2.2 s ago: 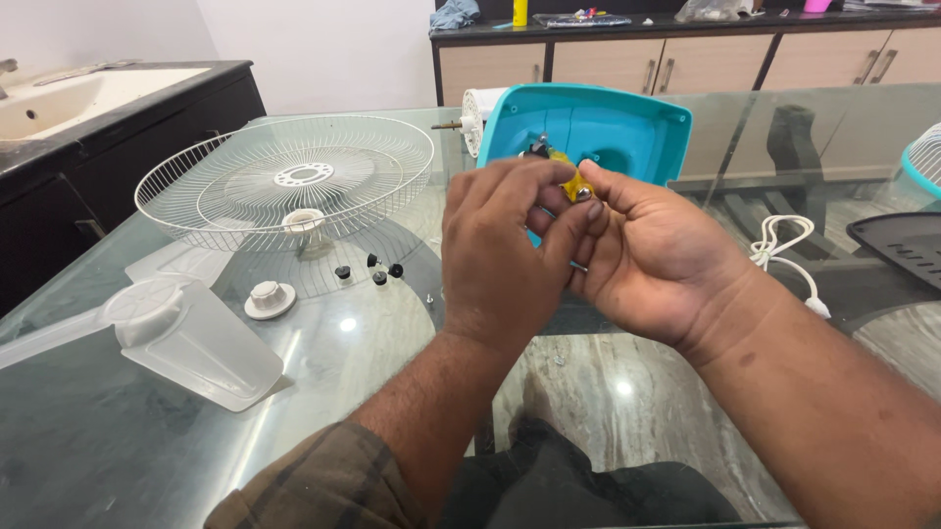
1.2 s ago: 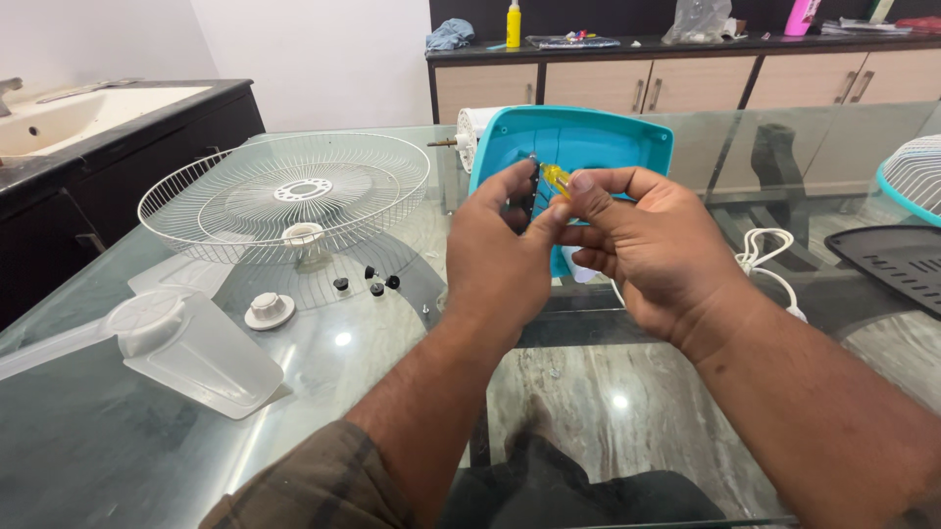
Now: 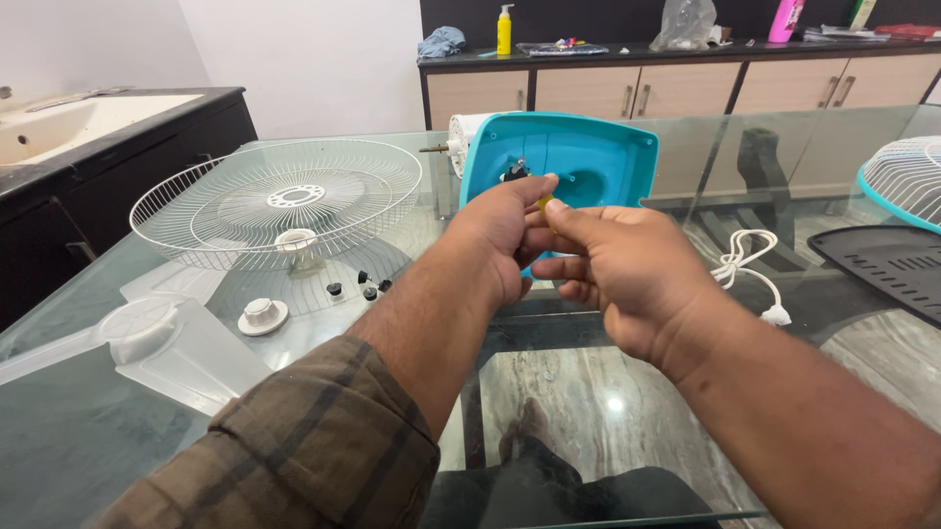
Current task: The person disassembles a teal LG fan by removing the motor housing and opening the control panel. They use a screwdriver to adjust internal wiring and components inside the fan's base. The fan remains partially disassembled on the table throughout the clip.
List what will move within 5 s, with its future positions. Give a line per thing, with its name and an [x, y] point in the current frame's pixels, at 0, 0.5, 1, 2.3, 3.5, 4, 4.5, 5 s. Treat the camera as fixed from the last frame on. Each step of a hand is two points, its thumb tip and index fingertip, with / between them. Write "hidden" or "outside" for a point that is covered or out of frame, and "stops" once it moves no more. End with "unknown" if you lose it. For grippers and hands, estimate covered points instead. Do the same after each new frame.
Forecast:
yellow screwdriver: [545, 203] [560, 188] hidden [551, 210] [545, 195] [418, 274] [347, 304] [344, 308]
left hand: [550, 175]/[557, 200] [536, 178]/[561, 186] [540, 177]/[551, 193] [552, 170]/[551, 196] [536, 162]/[549, 191] [429, 250]/[422, 276] [361, 310]/[332, 302] [354, 318]/[332, 297]
right hand: [560, 206]/[539, 228] [588, 188]/[555, 196] [562, 187]/[544, 242] [560, 188]/[541, 243] [574, 181]/[546, 225] [590, 254]/[611, 269] [584, 300]/[607, 283] [586, 300]/[606, 292]

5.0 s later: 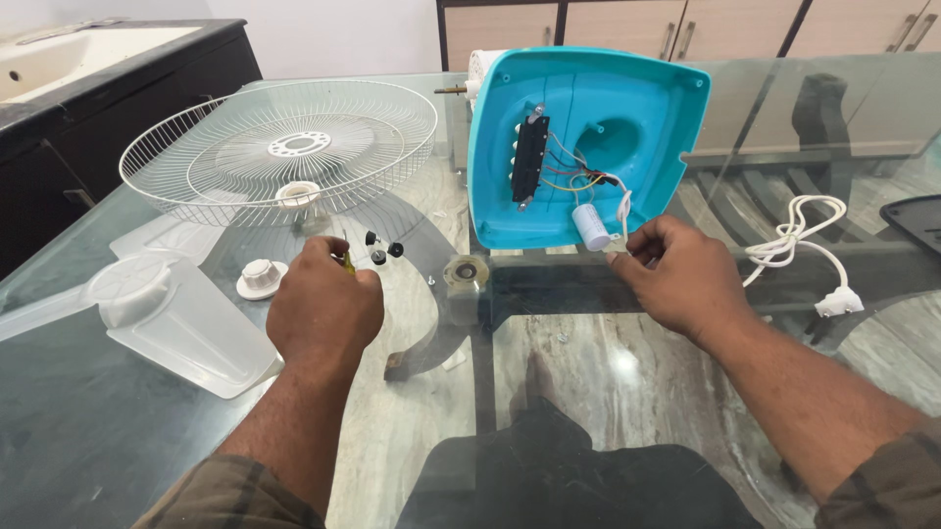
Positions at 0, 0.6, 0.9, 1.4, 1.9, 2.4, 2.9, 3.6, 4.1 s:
yellow screwdriver: [348, 264] [352, 272] [351, 274] [353, 280] [355, 287] stops
white power cord with plug: [782, 242] [781, 245] [781, 246] [782, 244] [777, 238] [787, 233] [838, 208] [802, 180] [788, 175]
left hand: [360, 275]/[337, 252] [368, 279]/[355, 259] [369, 277]/[348, 256] [360, 264]/[335, 224] [478, 204]/[417, 155] [516, 240]/[459, 182] [519, 244]/[460, 187] [521, 242]/[459, 185] [531, 243]/[454, 173]
right hand: [613, 262]/[636, 254] [622, 267]/[637, 253] [627, 266]/[637, 252] [628, 266]/[640, 251] [635, 258]/[638, 226] [645, 241]/[650, 219] [703, 192]/[705, 187] [680, 187]/[668, 155] [697, 145]/[661, 153]

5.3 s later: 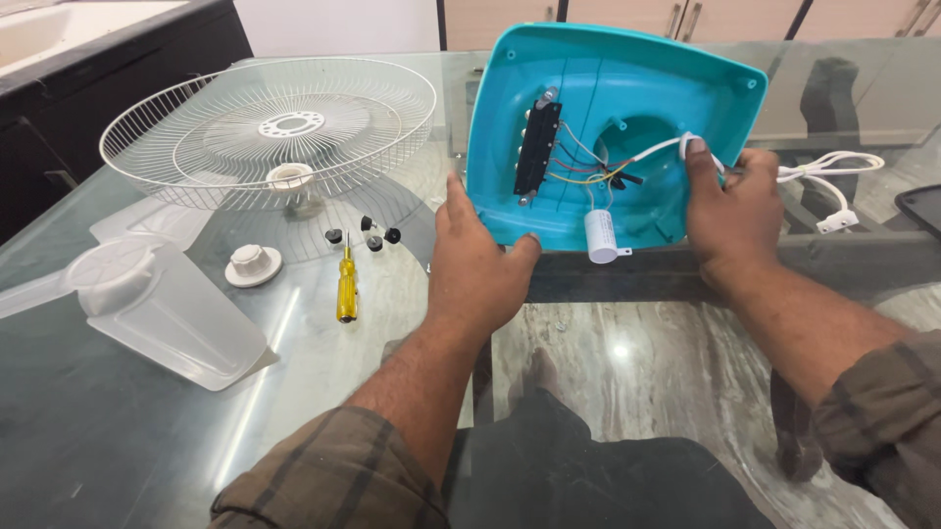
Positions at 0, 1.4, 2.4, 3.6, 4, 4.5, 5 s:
white cylindrical capacitor: [600, 235] [613, 258] [643, 237] [628, 211] [628, 193] [621, 186] [625, 182]
left hand: [531, 242]/[442, 176] [438, 292]/[437, 284] [474, 271]/[480, 271] [582, 268]/[578, 261] stops
right hand: [692, 148]/[720, 166] [617, 257]/[647, 245] [622, 254]/[658, 223] [615, 233]/[615, 196] [625, 210]/[627, 185] [621, 196]/[629, 191] [622, 199]/[637, 173]

